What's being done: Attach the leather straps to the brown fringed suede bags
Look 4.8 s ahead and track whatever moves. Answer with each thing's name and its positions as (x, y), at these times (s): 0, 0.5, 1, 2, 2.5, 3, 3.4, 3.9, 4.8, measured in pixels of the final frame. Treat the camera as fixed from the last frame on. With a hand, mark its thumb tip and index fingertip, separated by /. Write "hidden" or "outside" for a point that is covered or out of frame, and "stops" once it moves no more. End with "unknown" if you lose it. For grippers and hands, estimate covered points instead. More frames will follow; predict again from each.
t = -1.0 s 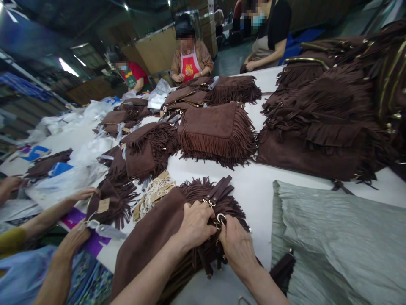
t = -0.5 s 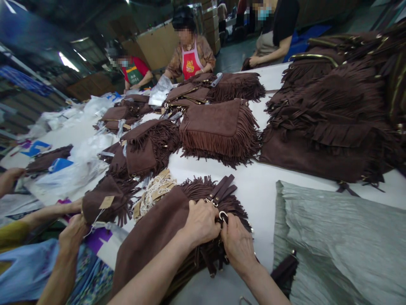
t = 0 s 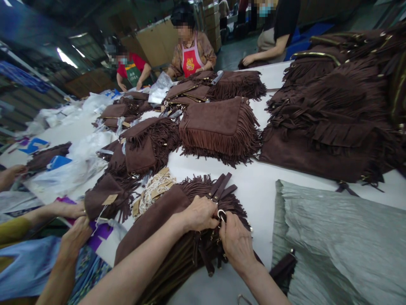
brown leather strap with gold clasp: (223, 220) (220, 220) (219, 220) (230, 223) (223, 201) (240, 201) stops
left hand: (215, 222)/(214, 220) (215, 222)/(213, 220) (215, 221)/(212, 219) (210, 231)/(216, 222) (218, 243)/(218, 220) (219, 234)/(221, 218) (218, 237)/(219, 214) (217, 238)/(222, 214) (230, 232)/(231, 225)
right hand: (225, 221)/(222, 219) (223, 221)/(221, 214) (224, 222)/(219, 217) (223, 219)/(221, 217) (223, 199)/(219, 197) (267, 268)/(265, 268) (275, 272)/(281, 274) outside/(242, 304) unknown

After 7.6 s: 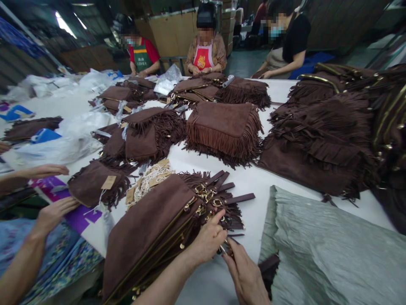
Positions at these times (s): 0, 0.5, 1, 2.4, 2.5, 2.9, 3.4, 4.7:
brown leather strap with gold clasp: (226, 247) (225, 243) (227, 240) (225, 242) (225, 241) (232, 234) (223, 219) (234, 220)
left hand: (226, 231)/(223, 246) (225, 228)/(224, 243) (227, 224)/(227, 238) (224, 226)/(226, 235) (222, 224)/(227, 228) (221, 220)/(225, 216) (219, 218)/(225, 216) (217, 251)/(222, 229)
right hand: (228, 257)/(225, 239) (227, 248)/(223, 239) (229, 244)/(226, 233) (227, 246)/(223, 235) (229, 242)/(225, 234) (237, 237)/(232, 229) (227, 218)/(224, 214) (221, 208)/(219, 209)

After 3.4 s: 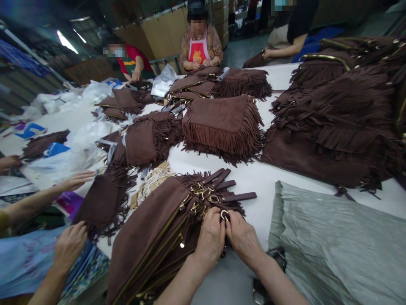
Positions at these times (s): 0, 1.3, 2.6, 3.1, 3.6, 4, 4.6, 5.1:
brown leather strap with gold clasp: (226, 220) (236, 221) (232, 192) stops
brown leather strap with gold clasp: hidden hidden (267, 292) (277, 267) (260, 261) (259, 250) (239, 251) (228, 246)
left hand: (219, 221)/(225, 218) (219, 255)/(222, 233) (222, 236)/(219, 220) (223, 235)/(217, 219) unknown
right hand: (228, 221)/(225, 216) (219, 211)/(216, 212) (282, 261)/(273, 247) (261, 270)/(248, 249) (267, 261)/(260, 241) (258, 237)/(260, 233) (238, 245)/(235, 250) (228, 244)/(225, 235)

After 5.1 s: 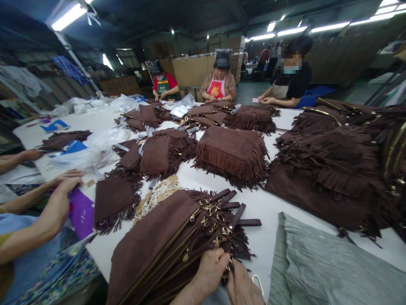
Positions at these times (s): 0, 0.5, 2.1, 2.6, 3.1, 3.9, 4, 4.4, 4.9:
brown leather strap with gold clasp: (231, 273) (241, 270) hidden hidden hidden (233, 242) (231, 242) (232, 244) (243, 245)
left hand: (227, 254)/(222, 267) (225, 258)/(228, 240) (67, 253)/(86, 230) (59, 270)/(77, 254) (229, 244)/(229, 239) (228, 244)/(231, 242) (229, 245)/(230, 241) (229, 243)/(230, 238) (214, 287)/(226, 274)
right hand: (231, 270)/(227, 261) (245, 274)/(238, 263) unknown

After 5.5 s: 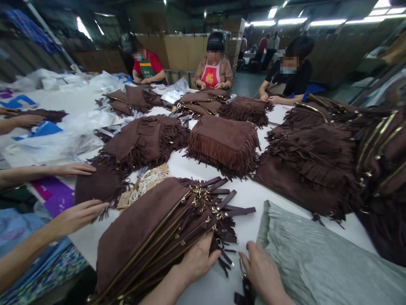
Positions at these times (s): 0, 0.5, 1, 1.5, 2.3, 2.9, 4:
brown leather strap with gold clasp: (246, 280) (234, 264) (224, 267) (221, 261) (222, 256) (227, 256) (217, 238)
left hand: (217, 252)/(215, 229) (217, 239)/(217, 255) (214, 249)/(214, 260) (214, 246)/(213, 263) (213, 241)/(219, 245) (216, 246)/(219, 238) (215, 242)/(218, 243)
right hand: (242, 250)/(243, 251) (234, 265)/(227, 263) (220, 267)/(219, 256) (223, 266)/(217, 254) (225, 260)/(220, 252) (230, 261)/(225, 253) (222, 244)/(219, 231)

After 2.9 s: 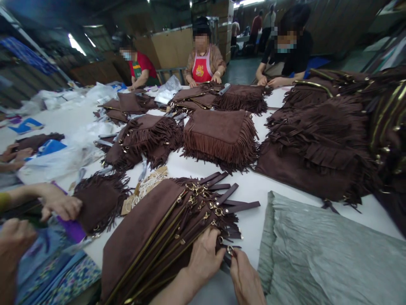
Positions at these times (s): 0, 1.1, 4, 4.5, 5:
brown leather strap with gold clasp: (232, 255) (220, 237) hidden hidden hidden
brown leather strap with gold clasp: hidden hidden (254, 293) (249, 279) (246, 277)
right hand: (234, 260)/(230, 251) (225, 243)/(221, 230) (261, 269)/(247, 257) (251, 246)/(255, 242) (251, 241)/(249, 248)

